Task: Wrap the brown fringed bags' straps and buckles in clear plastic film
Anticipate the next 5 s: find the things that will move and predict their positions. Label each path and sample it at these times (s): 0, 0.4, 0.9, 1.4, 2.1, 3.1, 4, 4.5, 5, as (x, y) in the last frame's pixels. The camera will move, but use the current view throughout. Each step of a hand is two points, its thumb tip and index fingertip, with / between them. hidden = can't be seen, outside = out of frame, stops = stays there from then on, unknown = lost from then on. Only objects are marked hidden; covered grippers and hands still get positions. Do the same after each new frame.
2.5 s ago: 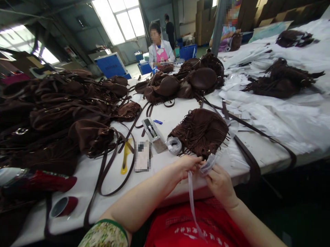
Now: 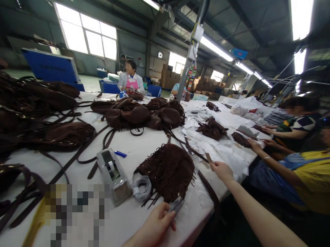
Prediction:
clear plastic film sleeve: (176, 205) outside outside outside outside outside outside outside outside
small cardboard strip: (209, 158) (188, 221) (183, 221) (180, 224) (169, 204) (171, 209) hidden hidden hidden
left hand: (178, 209)/(175, 216) (174, 205)/(172, 214) (174, 204)/(173, 212) (176, 211)/(175, 206) (174, 209)/(167, 204) (173, 211)/(171, 226) (174, 218)/(173, 222) (171, 204)/(173, 213) (173, 208)/(174, 215)
right hand: (211, 162)/(212, 167) (193, 224)/(196, 235) (186, 225)/(184, 226) (181, 224)/(182, 225) (174, 216)/(177, 216) (184, 226)/(179, 223) (169, 212)/(172, 211) (184, 212)/(170, 208) (130, 185)/(130, 182)

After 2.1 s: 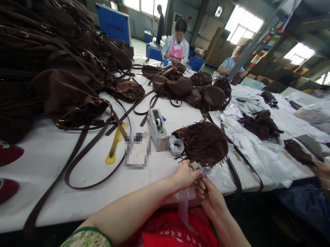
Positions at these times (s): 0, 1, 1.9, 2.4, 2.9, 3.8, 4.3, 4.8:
clear plastic film sleeve: (184, 198) (179, 201) (182, 203) (186, 198) (183, 192) (185, 197) (187, 199) (188, 207)
left hand: (200, 173)/(193, 168) (201, 174)/(196, 182) (201, 178)/(197, 181) (200, 168)/(198, 175) (200, 172)/(198, 177) stops
right hand: (201, 176)/(201, 178) (208, 187)/(204, 183) (197, 172)/(199, 173) (209, 179)/(197, 170) (174, 140)/(172, 139) (167, 143)/(172, 146) (206, 173)/(204, 177) (202, 173)/(200, 177)

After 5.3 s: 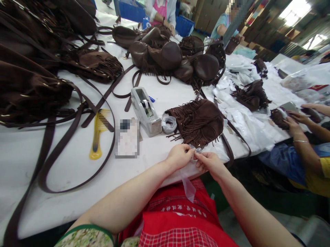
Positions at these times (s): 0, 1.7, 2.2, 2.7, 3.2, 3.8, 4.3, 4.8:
brown fringed bag with wrapped strap: (199, 122) hidden (259, 95) stops
brown fringed bag with buckle strap: (205, 68) (205, 68) (204, 67) (206, 74) (209, 104) (210, 108) (209, 108) (213, 110)
clear plastic film sleeve: (188, 184) hidden hidden hidden (186, 170) (195, 176) (193, 167) (195, 172)

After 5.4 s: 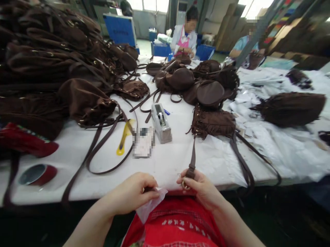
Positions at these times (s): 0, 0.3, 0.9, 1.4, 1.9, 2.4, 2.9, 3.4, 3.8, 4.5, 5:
brown fringed bag with buckle strap: (214, 123) (221, 119) (208, 125) (209, 127) (211, 126) (210, 125) (208, 126) (203, 126) (204, 125) (208, 125) (209, 124)
clear plastic film sleeve: (151, 204) (162, 193) (168, 189) (172, 189) (176, 181) (177, 185) (177, 187) (177, 184) (175, 181) (187, 181) (182, 181)
left hand: (160, 194)/(154, 200) (171, 182)/(162, 188) (172, 183)/(168, 181) (176, 187)/(174, 179) (181, 172)/(181, 172) (182, 173)/(178, 175) (184, 174)/(177, 177) (184, 172)/(179, 174) (178, 173)/(175, 175) (184, 187)/(177, 185) (183, 181)/(184, 178)
right hand: (184, 179)/(182, 175) (185, 179)/(184, 177) (191, 166)/(185, 170) (191, 167)/(186, 168) (178, 178)/(181, 179) (178, 180)/(179, 180) (177, 181)/(177, 181) (178, 180)/(179, 182) (184, 173)/(179, 174) (192, 166)/(186, 163) (194, 165)/(188, 164)

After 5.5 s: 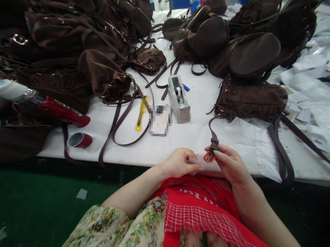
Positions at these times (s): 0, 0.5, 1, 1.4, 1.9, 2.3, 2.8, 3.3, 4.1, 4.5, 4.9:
brown fringed bag with buckle strap: (251, 100) (250, 101) (252, 99) (252, 99) (252, 100) (254, 102) (257, 99) (260, 98) (262, 100) stops
clear plastic film sleeve: (203, 166) (206, 169) (204, 167) (201, 166) (196, 165) (199, 152) (199, 142) (201, 140) (207, 135) (201, 138) (205, 136)
left hand: (204, 170)/(198, 170) (207, 175)/(196, 173) (207, 170)/(198, 169) (206, 162)/(205, 166) (204, 149)/(206, 161) (203, 139)/(203, 153) (203, 131)/(202, 144) (212, 147)/(206, 147) (220, 147)/(209, 142) (201, 133)/(196, 143) (204, 129)/(199, 140)
right hand: (213, 151)/(207, 150) (209, 154)/(204, 150) (207, 156)/(202, 152) (205, 155)/(202, 150) (208, 148)/(204, 149) (209, 130)/(204, 135) (210, 133)/(215, 138) (214, 133)/(217, 139) (222, 124)/(224, 131) stops

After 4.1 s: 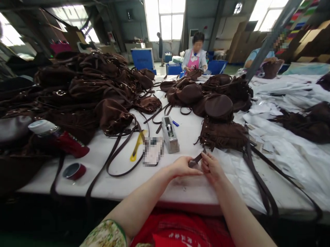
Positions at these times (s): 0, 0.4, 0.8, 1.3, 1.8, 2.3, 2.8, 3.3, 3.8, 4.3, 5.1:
brown fringed bag with buckle strap: (224, 135) (226, 134) (227, 135) (228, 134) (228, 132) (229, 133) (226, 132) (219, 130) (213, 127) (216, 130) (221, 139)
clear plastic film sleeve: (192, 163) (188, 167) (191, 164) (198, 157) (189, 158) (196, 157) (199, 152) hidden hidden hidden (173, 161)
left hand: (202, 174)/(195, 170) (188, 161)/(185, 172) (190, 158)/(187, 169) (196, 152)/(192, 161) (188, 156)/(183, 160) (194, 158)/(191, 162) (199, 152)/(196, 155) (203, 145)/(207, 146) (199, 147)/(200, 147) (196, 147)/(201, 150) (199, 155)/(202, 151)
right hand: (202, 153)/(206, 159) (204, 153)/(207, 158) (203, 153)/(207, 159) (205, 147)/(204, 152) (205, 150)/(199, 143) (205, 149)/(204, 148) (208, 147)/(206, 147) (206, 143)/(206, 142) (206, 128)/(204, 125) (175, 123)/(174, 123) (226, 156)/(232, 176)

